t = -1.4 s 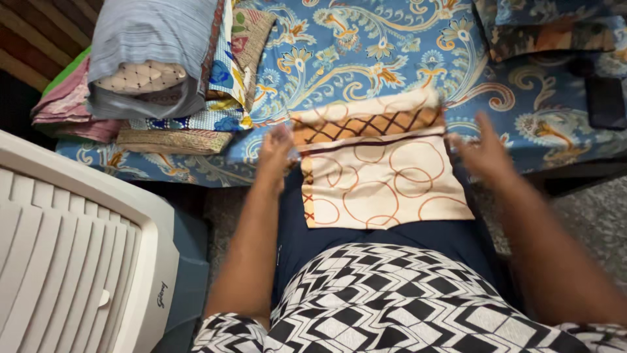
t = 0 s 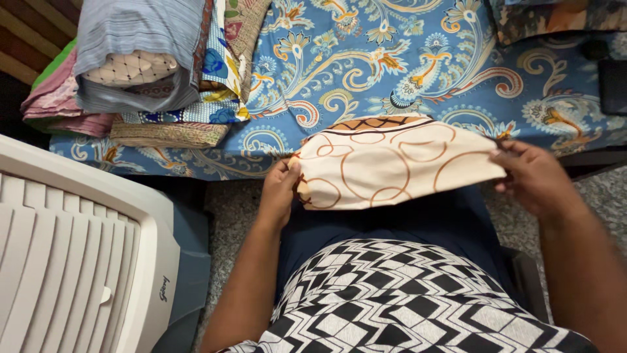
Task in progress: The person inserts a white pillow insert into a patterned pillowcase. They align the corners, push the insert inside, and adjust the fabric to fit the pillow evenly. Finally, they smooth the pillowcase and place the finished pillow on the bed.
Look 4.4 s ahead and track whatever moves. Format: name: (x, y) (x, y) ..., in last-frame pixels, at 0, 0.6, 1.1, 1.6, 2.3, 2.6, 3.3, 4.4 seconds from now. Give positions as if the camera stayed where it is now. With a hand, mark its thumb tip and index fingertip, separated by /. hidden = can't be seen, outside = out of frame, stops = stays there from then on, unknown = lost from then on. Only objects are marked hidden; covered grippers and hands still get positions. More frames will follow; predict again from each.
left hand: (297, 164)/(303, 162) (365, 200)/(364, 180) (370, 212)/(378, 186) (375, 212)/(364, 207) (342, 194)/(340, 204) (354, 206)/(347, 213) (334, 166)/(332, 156) (293, 149)/(298, 138)
right hand: (493, 156)/(490, 154) (380, 214)/(379, 195) (370, 204)/(371, 211) (382, 207)/(375, 220) (422, 173)/(408, 178) (421, 178)/(413, 185) (409, 217)/(406, 226) (480, 200)/(474, 168)

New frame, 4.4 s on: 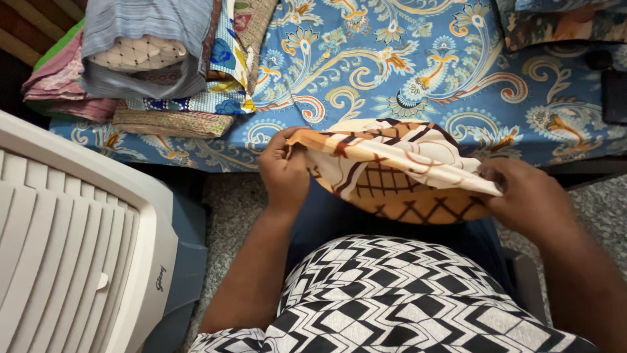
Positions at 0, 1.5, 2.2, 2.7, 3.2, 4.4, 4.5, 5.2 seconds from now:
cream and brown patterned pillowcase: (394, 167) (385, 79) (384, 146) (388, 135) (387, 162) (383, 172) (382, 168) (381, 122)
left hand: (301, 141)/(306, 130) (281, 142)/(281, 135) (310, 184)/(303, 190) (295, 141)/(287, 153) (274, 148)/(270, 161) (282, 160)/(270, 181) (293, 151)/(277, 173) (279, 141)/(271, 156)
right hand: (485, 200)/(481, 167) (467, 122)/(469, 97) (476, 156)/(469, 154) (500, 118)/(488, 115) (522, 138)/(505, 132) (512, 140)/(514, 142) (499, 132)/(503, 130) (494, 117)/(491, 114)

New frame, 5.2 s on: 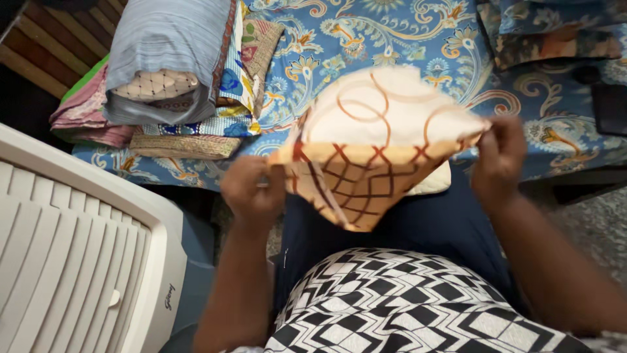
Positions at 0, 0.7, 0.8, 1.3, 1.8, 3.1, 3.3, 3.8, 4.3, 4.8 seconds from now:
cream and brown patterned pillowcase: (374, 139) (352, 175) (354, 177) (350, 175) (355, 164) (348, 154) (346, 153) (344, 158) (338, 161) (340, 161)
white quilted pillow insert: (431, 180) (431, 180) (431, 180) (431, 180) (431, 180) (431, 180) (431, 180) (431, 180) (411, 161) (402, 165)
left hand: (279, 158)/(272, 172) (314, 191)/(307, 199) (327, 188)/(316, 198) (306, 183)/(297, 195) (284, 175)/(273, 185) (281, 175)/(286, 180) (292, 166)/(286, 183) (302, 198)/(295, 194) (296, 188)/(287, 175) (299, 178)/(305, 147)
right hand: (483, 132)/(480, 130) (378, 224)/(379, 190) (357, 238)/(356, 191) (399, 181)/(398, 174) (442, 155)/(442, 146) (437, 157)/(431, 149) (438, 139)/(433, 133) (440, 178)/(432, 157) (423, 151)/(442, 155) (416, 161)/(414, 154)

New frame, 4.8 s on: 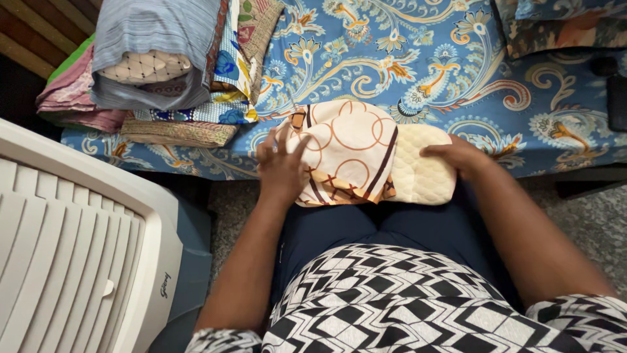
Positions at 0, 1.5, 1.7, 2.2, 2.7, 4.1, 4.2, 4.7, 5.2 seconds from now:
cream and brown patterned pillowcase: (343, 152) (337, 147) (340, 145) (337, 138) (331, 134) (378, 127) (379, 127) (381, 135) (381, 134)
white quilted pillow insert: (416, 165) (564, 227) (501, 253) (507, 253) (500, 221) outside outside (561, 208) (549, 198)
left hand: (301, 169)/(307, 137) (403, 139)/(392, 139) (413, 145)/(401, 142) (398, 148)/(387, 144) (393, 144)/(385, 139) (425, 160)/(426, 151) (415, 161)/(420, 151) (371, 167)/(358, 144) (357, 155)/(352, 154)
right hand: (421, 154)/(419, 146) (536, 203)/(518, 199) (491, 217)/(463, 222) (469, 218)/(448, 211) (478, 209)/(463, 197) (467, 203)/(483, 187) (470, 203)/(487, 187) (473, 200)/(486, 186) (484, 198)/(494, 182)

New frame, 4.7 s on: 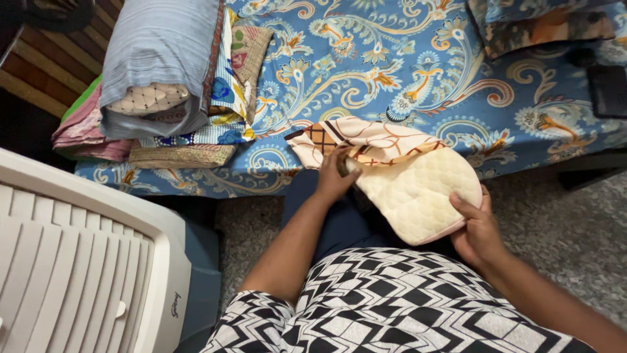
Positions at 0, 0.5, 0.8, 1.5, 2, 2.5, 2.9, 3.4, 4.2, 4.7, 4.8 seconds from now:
cream and brown patterned pillowcase: (364, 140) (363, 140) (366, 141) (350, 138) (340, 149) (373, 167) (411, 139) (423, 132) (410, 146) (446, 154) (444, 159)
white quilted pillow insert: (416, 189) (420, 186) (428, 182) (396, 192) (389, 205) hidden hidden hidden hidden hidden hidden
left hand: (358, 172)/(344, 151) (343, 162)/(339, 161) (374, 188)/(366, 188) (383, 165)/(367, 146) (413, 139)/(412, 137) (439, 207)/(452, 197) (445, 221)/(453, 194) (369, 184)/(341, 148) (355, 177)/(360, 168) (373, 210)/(379, 214) (376, 213)/(382, 218)
right hand: (455, 195)/(467, 180) (464, 192)/(474, 176) (461, 188)/(471, 168) (416, 199)/(431, 177) (405, 207)/(421, 183) (416, 202)/(419, 188) (435, 190)/(429, 179) (483, 153)/(451, 134) (466, 162)/(439, 145) (507, 152)/(468, 127) unknown

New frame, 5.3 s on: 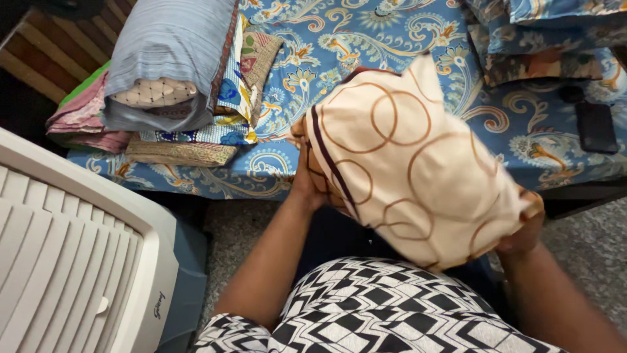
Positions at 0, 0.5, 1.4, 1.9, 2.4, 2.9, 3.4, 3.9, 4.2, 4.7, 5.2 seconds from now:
cream and brown patterned pillowcase: (411, 169) (413, 179) (428, 163) (437, 154) (447, 152) (448, 160) (422, 179) (425, 173) (435, 177) (431, 192) (429, 193)
white quilted pillow insert: hidden hidden hidden hidden hidden hidden (411, 226) (428, 210) (434, 216) hidden hidden
left hand: (303, 142)/(335, 141) (301, 140)/(330, 132) (329, 167)/(336, 151) (365, 196)/(359, 165) (371, 197)/(373, 188) (371, 212)/(375, 205) (374, 212)/(373, 206) (369, 210)/(368, 203) (375, 220)/(373, 213) (392, 259)/(383, 253) (383, 229)/(382, 230)

